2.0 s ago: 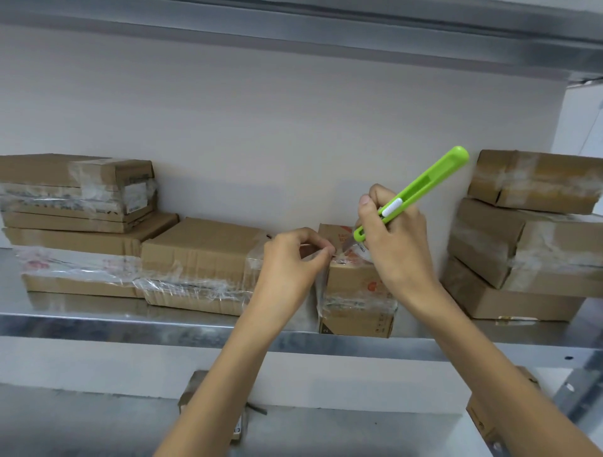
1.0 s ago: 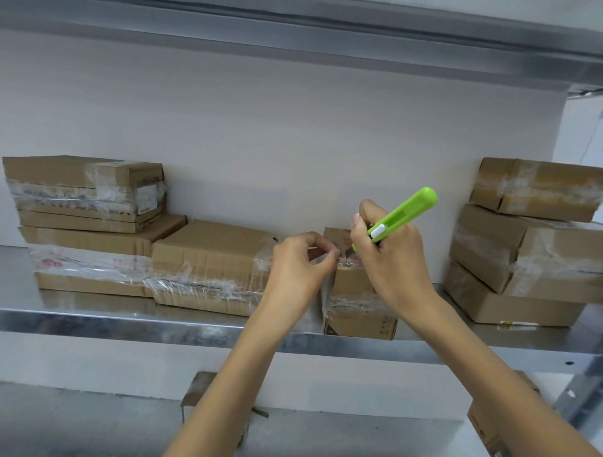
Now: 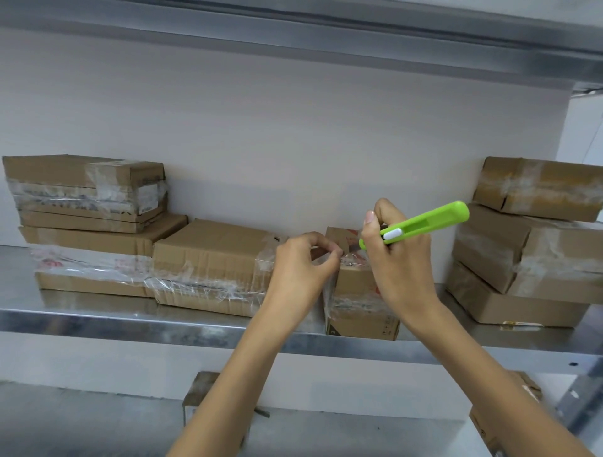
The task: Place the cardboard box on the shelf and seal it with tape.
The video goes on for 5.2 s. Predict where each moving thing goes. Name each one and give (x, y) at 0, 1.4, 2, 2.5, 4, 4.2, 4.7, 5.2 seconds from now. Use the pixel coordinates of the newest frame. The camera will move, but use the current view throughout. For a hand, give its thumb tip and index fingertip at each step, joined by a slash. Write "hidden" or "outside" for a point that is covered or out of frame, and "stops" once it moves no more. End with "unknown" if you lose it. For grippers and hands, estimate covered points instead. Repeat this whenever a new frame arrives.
green utility knife: (415, 226) (432, 316) (439, 322) stops
roll of clear tape: hidden (391, 244) (383, 248) (370, 249) (509, 287) (508, 289) (495, 288) (444, 306)
small cardboard box with red print: (360, 289) (360, 289) (360, 289) (360, 289) (360, 289) (360, 289) (360, 289) (368, 280)
left hand: (335, 250)/(339, 253) (341, 243)/(355, 247) (337, 244)/(340, 225) (333, 248)/(351, 241) (448, 283)/(453, 291) (426, 287)/(425, 270) (378, 242)/(388, 246) (334, 245)/(343, 232)
right hand: (369, 211)/(380, 238) (434, 300)/(423, 292) (350, 253)/(350, 251) (370, 245)/(371, 247) (474, 294)/(473, 253) (465, 298)/(462, 273) (474, 283)/(476, 289) (430, 277)/(427, 269)

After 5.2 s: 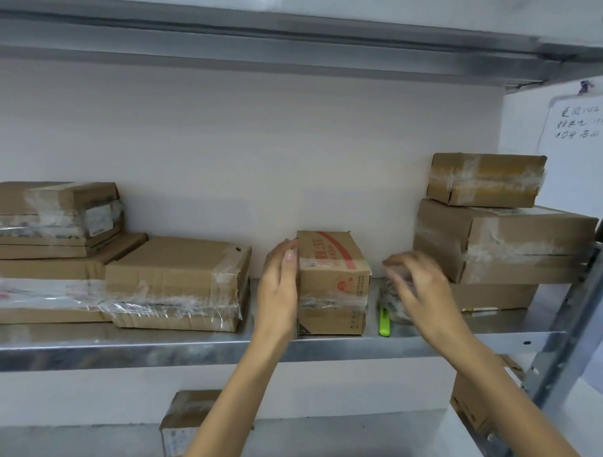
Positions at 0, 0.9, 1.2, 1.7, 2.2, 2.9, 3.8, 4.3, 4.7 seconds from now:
roll of clear tape: (399, 300) (413, 300) stops
small cardboard box with red print: (332, 282) (331, 280) (336, 288) (343, 285) (318, 282) (312, 284) (338, 429) outside outside
left hand: (289, 250)/(300, 237) (292, 256)/(303, 246) (292, 279)/(289, 250) (306, 262)/(329, 260) (320, 275)/(287, 236) (312, 287)/(283, 253) (251, 425)/(250, 320) outside outside/(286, 444)
right hand: (387, 273)/(384, 265) (359, 274)/(359, 254) (311, 280)/(308, 273) (351, 292)/(365, 266) (326, 280)/(318, 257) (333, 299)/(342, 260) (439, 367)/(388, 332) outside outside/(363, 435)

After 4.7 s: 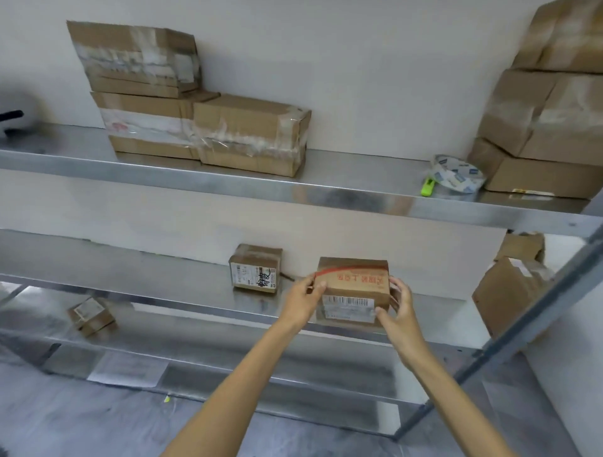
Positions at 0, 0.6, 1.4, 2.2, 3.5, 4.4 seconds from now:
small cardboard box with red print: (352, 290) (318, 276) (303, 273) stops
taped cardboard box with handwritten label: (252, 134) (252, 134) (252, 134) (252, 134) (344, 118) (349, 134)
left hand: (324, 283)/(324, 278) (272, 261)/(280, 250) (262, 262)/(264, 246) (240, 121)/(251, 94) (314, 118)/(297, 98) (318, 162)/(302, 95)
right hand: (375, 310)/(387, 279) (330, 279)/(341, 270) (317, 268)/(345, 256) (334, 154)/(319, 146) (381, 112)/(393, 101) (373, 156)/(404, 125)

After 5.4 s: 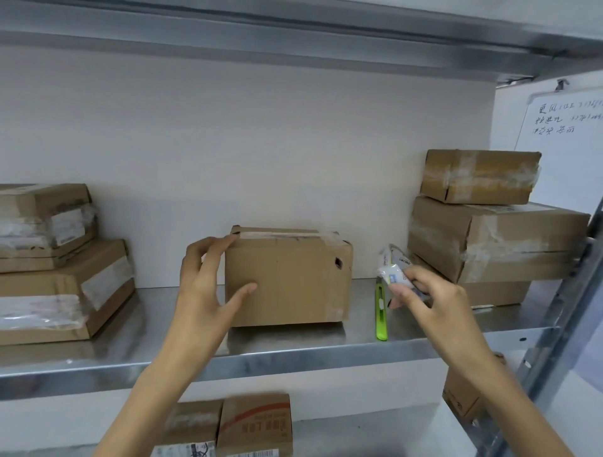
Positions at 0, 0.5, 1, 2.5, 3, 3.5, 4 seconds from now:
roll of clear tape: (399, 275) (390, 291) (371, 302) (354, 336) (350, 331) (352, 341) (353, 356)
left hand: (252, 283)/(240, 236) (259, 265)/(254, 237) (372, 303)/(367, 271) (324, 197)/(328, 199) (321, 210)/(323, 212) (329, 232)/(344, 233) (320, 233)/(341, 235)
right hand: (390, 285)/(393, 293) (378, 302)/(384, 315) (360, 317)/(356, 321) (359, 305)/(343, 351) (351, 298)/(336, 341) (350, 307)/(342, 353) (349, 318)/(342, 364)

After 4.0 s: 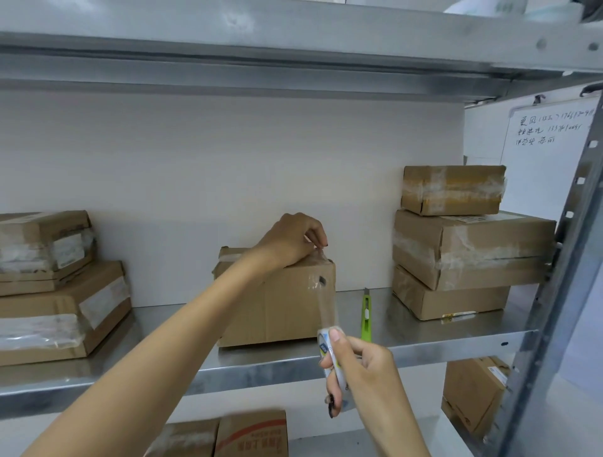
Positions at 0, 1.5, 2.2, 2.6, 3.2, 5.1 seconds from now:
roll of clear tape: (334, 363) (330, 224) (329, 242) (350, 274) (351, 281) (327, 261)
taped cardboard box with handwritten label: (276, 298) (260, 309) (271, 333) (271, 337) (269, 335) (264, 336)
left hand: (305, 248)/(324, 249) (274, 253)/(271, 270) (265, 281)/(253, 256) (265, 284)/(255, 262) (281, 277)/(283, 264) (248, 268)/(253, 243)
right hand: (328, 327)/(322, 371) (299, 199)/(303, 201) (296, 222)/(314, 235) (313, 259)/(333, 266) (313, 265)/(331, 273) (295, 246)/(323, 245)

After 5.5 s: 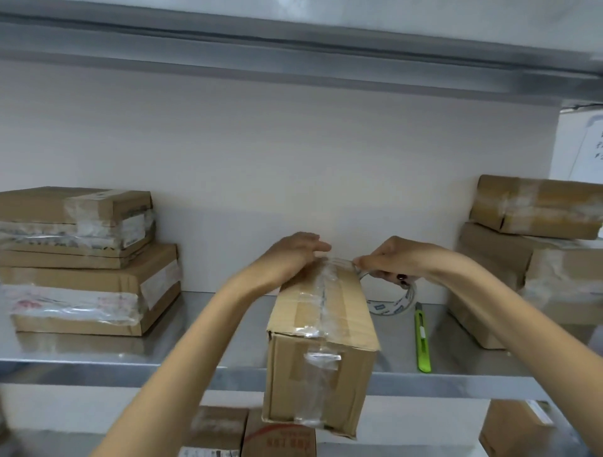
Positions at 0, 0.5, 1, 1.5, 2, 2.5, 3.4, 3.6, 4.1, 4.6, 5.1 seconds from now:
roll of clear tape: (386, 291) (387, 252) (342, 257) (418, 264) (430, 308) (420, 310) (356, 237) (369, 244) (434, 283) (403, 277) (360, 253)
taped cardboard box with handwritten label: (320, 341) (326, 339) (344, 360) (344, 354) (340, 351) (360, 357) (357, 351) (337, 358) (330, 356) (331, 347) (350, 354)
left hand: (318, 254)/(340, 249) (340, 243)/(339, 260) (336, 298)/(329, 282) (320, 299)/(330, 270) (316, 297)/(327, 269) (358, 284)/(339, 281) (341, 273)/(345, 258) (331, 290)/(339, 262) (324, 288)/(333, 249) (311, 292)/(322, 268) (328, 280)/(322, 255)
right hand: (353, 262)/(381, 274) (386, 209)/(398, 246) (307, 228)/(326, 247) (377, 243)/(416, 251) (389, 285)/(428, 290) (376, 290)/(405, 301) (307, 217)/(329, 236) (330, 208)/(361, 236) (388, 259)/(426, 270) (352, 247)/(386, 269) (310, 250)/(337, 263)

